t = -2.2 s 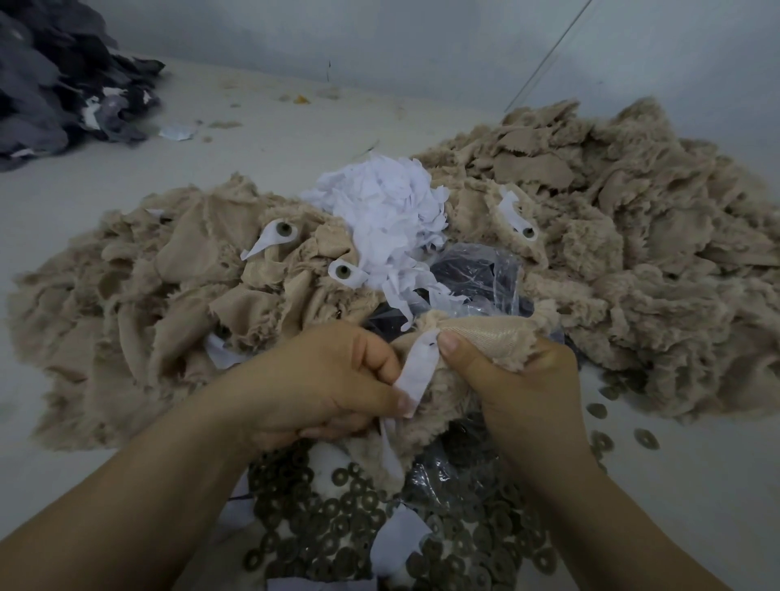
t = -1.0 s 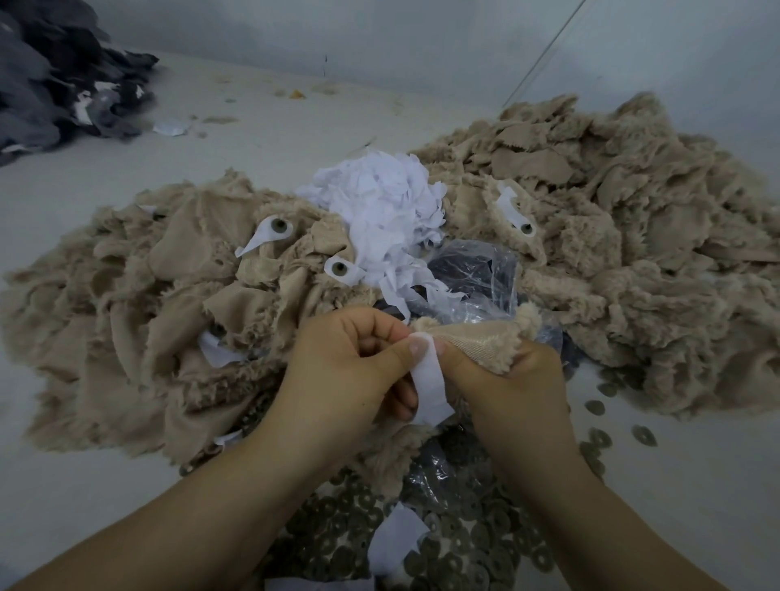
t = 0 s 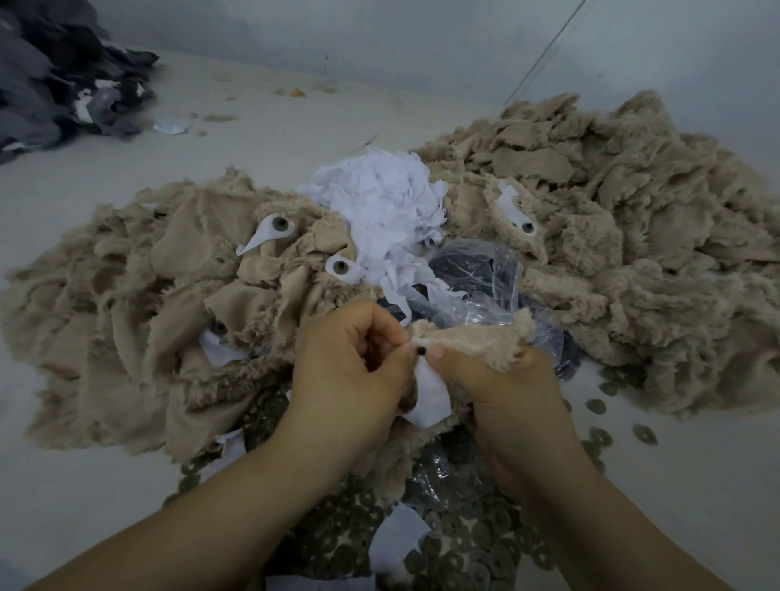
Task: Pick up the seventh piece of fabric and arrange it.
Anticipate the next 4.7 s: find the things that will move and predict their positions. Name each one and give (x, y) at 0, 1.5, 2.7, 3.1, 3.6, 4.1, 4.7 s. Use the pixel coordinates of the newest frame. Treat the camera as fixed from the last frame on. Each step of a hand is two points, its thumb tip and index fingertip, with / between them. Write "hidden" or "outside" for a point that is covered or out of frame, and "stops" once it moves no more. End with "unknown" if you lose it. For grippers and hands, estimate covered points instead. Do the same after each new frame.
tan plush fabric piece with white tabs: (441, 390) (423, 412) (403, 406) (409, 422) (394, 422) stops
left hand: (409, 339)/(403, 346) (379, 380)/(400, 376) (359, 362)/(378, 363) (386, 368)/(408, 369) (386, 366)/(395, 360) (380, 352)/(389, 339) (388, 357)/(397, 351)
right hand: (430, 347)/(427, 341) (452, 500)/(432, 476) (426, 449)/(429, 470) (407, 345)/(406, 342) (408, 352)/(403, 346) (407, 370)/(405, 343) (407, 367)/(410, 343)

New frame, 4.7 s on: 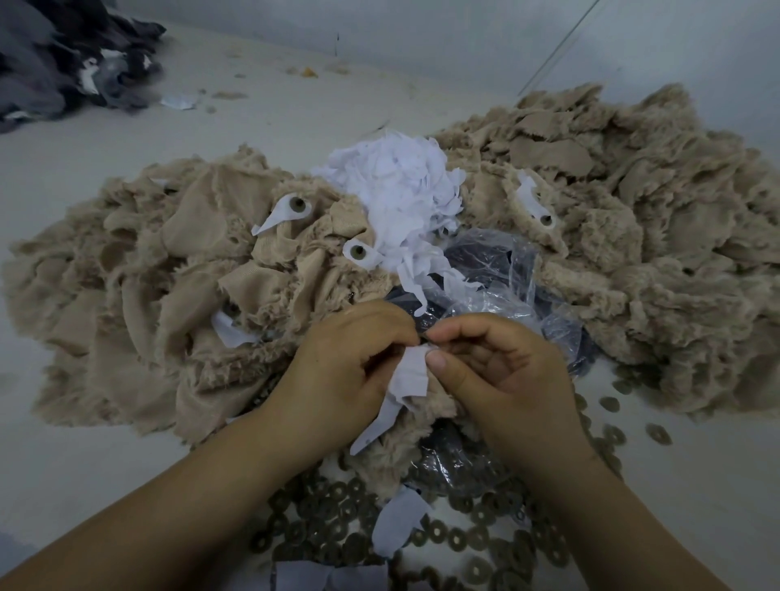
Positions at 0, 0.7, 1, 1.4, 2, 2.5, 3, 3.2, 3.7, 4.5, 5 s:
tan plush fabric piece with white tabs: (412, 412) (417, 410) (420, 409) (414, 369) (439, 363) (434, 370) (442, 393) (444, 393) (441, 391) (456, 401) (455, 392)
left hand: (406, 346)/(415, 340) (413, 371)/(414, 345) (413, 336)/(403, 325) (395, 305)/(398, 295) (403, 276)/(404, 280) (417, 318)/(420, 333) (448, 350)/(425, 346) (421, 335)/(421, 349) (415, 322)/(414, 348) (448, 335)/(449, 353) (429, 336)/(423, 340)
right hand: (428, 356)/(432, 333) (428, 354)/(434, 339) (442, 341)/(442, 333) (413, 372)/(446, 399) (448, 333)/(416, 328) (451, 330)/(412, 316) (454, 335)/(414, 331) (459, 333)/(418, 333) (436, 342)/(409, 336) (432, 336)/(429, 375) (427, 339)/(422, 373)

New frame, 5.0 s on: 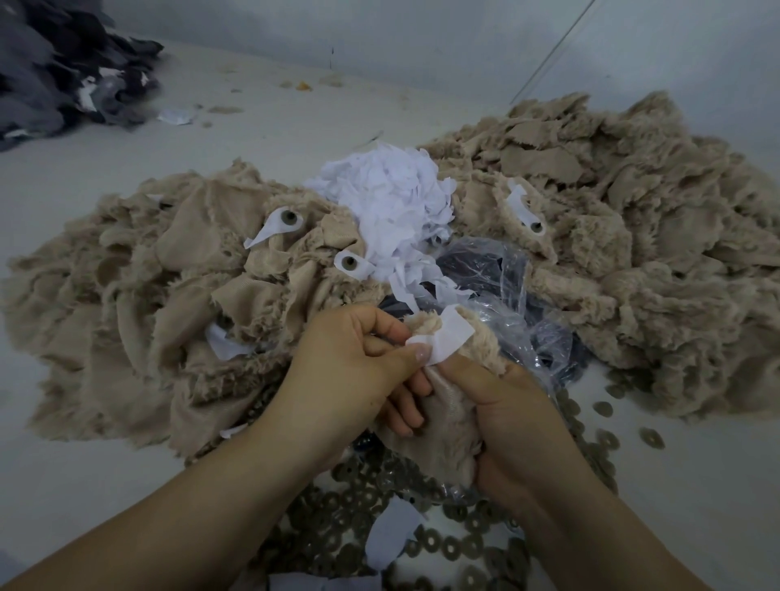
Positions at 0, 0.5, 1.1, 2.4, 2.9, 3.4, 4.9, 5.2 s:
tan plush fabric piece with white tabs: (446, 400) (408, 357) (407, 368) (438, 364) (429, 367) (438, 373) (440, 375) (445, 378)
left hand: (420, 344)/(414, 349) (378, 315)/(380, 329) (379, 331)/(371, 333) (431, 328)/(425, 330) (435, 335)/(425, 339) (453, 344)/(434, 343) (424, 332)/(430, 313) (434, 336)/(445, 319)
right hand: (417, 347)/(413, 381) (462, 346)/(447, 362) (461, 379)/(441, 353) (448, 345)/(427, 334) (442, 354)/(424, 339) (441, 356)/(430, 337) (458, 317)/(418, 309) (450, 323)/(414, 318)

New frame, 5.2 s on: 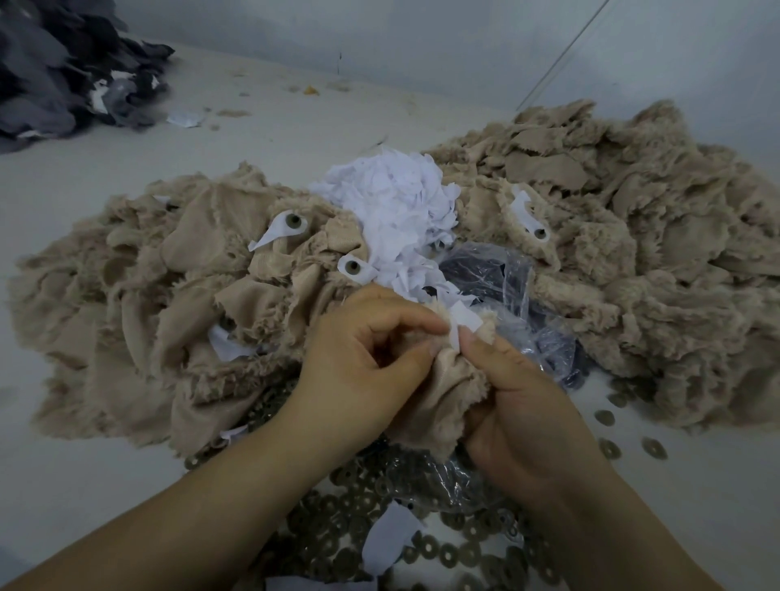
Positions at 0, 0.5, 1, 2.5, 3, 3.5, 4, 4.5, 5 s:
tan plush fabric piece with white tabs: (445, 384) (435, 393) (437, 397) (440, 394) (441, 402) (439, 405) (442, 404) (445, 403) (449, 410)
left hand: (435, 341)/(446, 324) (409, 322)/(423, 334) (434, 345)/(442, 336) (435, 356)/(436, 343) (421, 348)/(424, 345) (420, 346)/(420, 343) (426, 354)/(425, 355) (422, 357)/(426, 351) (431, 348)/(435, 346)
right hand: (451, 328)/(415, 322) (429, 352)/(399, 344) (435, 355)/(403, 333) (462, 318)/(417, 349) (442, 346)/(418, 342) (434, 350)/(432, 358) (439, 348)/(431, 356) (440, 356)/(430, 356) (437, 359)/(436, 367)

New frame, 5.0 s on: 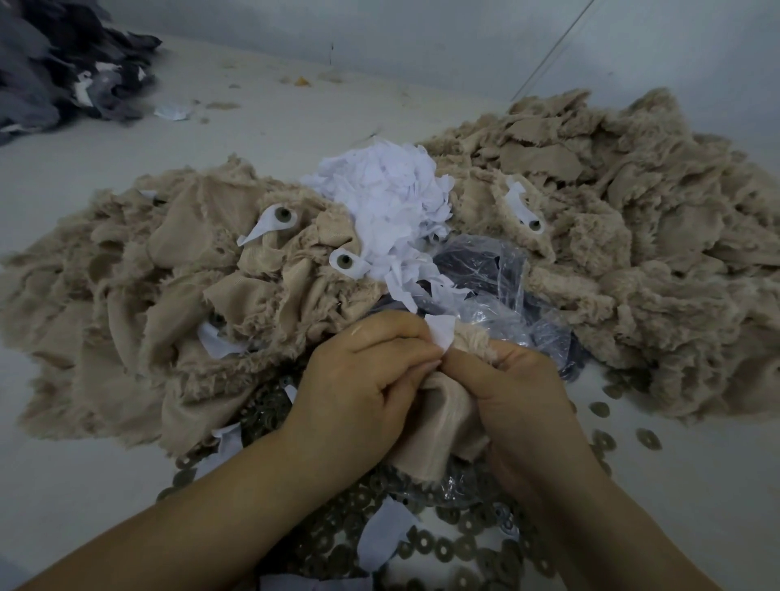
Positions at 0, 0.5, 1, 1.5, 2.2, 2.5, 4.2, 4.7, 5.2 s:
tan plush fabric piece with white tabs: (444, 405) (442, 406) (439, 407) (440, 409) (434, 404) (430, 406) (347, 470) (354, 455) (366, 429)
left hand: (424, 343)/(428, 340) (416, 353)/(424, 344) (404, 348)/(407, 343) (411, 356)/(416, 348) (411, 358)/(420, 365) (423, 364)/(429, 341) (373, 405)/(383, 386) (369, 381)/(380, 358) (364, 371)/(376, 346)
right hand: (431, 353)/(430, 361) (430, 355)/(423, 361) (428, 346)/(422, 357) (430, 351)/(428, 358) (434, 346)/(431, 354) (427, 348)/(441, 324) unknown

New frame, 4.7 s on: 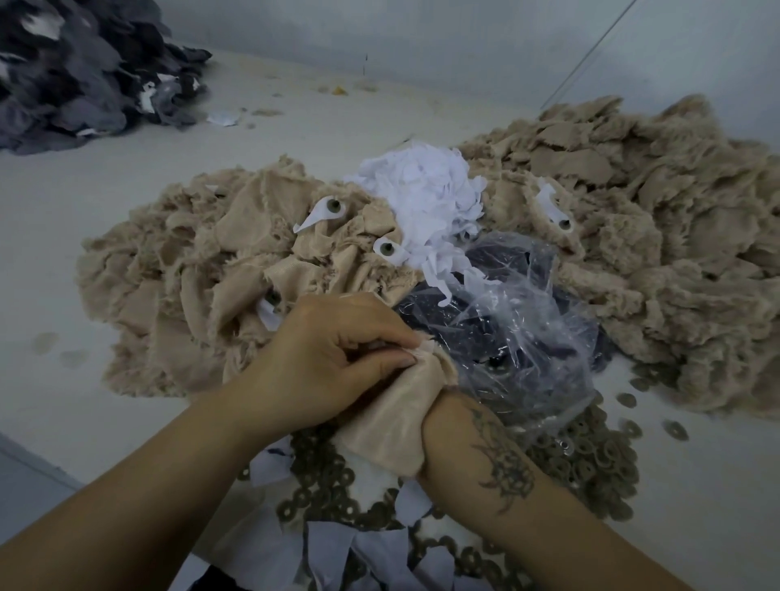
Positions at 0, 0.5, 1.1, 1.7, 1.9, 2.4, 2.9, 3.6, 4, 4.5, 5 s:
tan plush fabric piece with white tabs: (400, 412) (412, 388) (430, 426) (403, 447) (412, 434) (416, 420) (422, 426) (469, 365) (459, 339) (465, 357) (469, 375)
dark olive plastic washer: hidden hidden (456, 342) (430, 364) (430, 356) (430, 334) (436, 347) (474, 315) (450, 368) hidden hidden
left hand: (414, 348)/(424, 330) (411, 338)/(421, 317) (444, 384)/(457, 369) (430, 402)/(433, 381) (446, 388)/(433, 372) (443, 349)/(429, 325) (436, 342)/(427, 340) (450, 295)/(451, 287) (423, 339)/(433, 356) (466, 316)/(464, 308) (482, 335)/(466, 323)

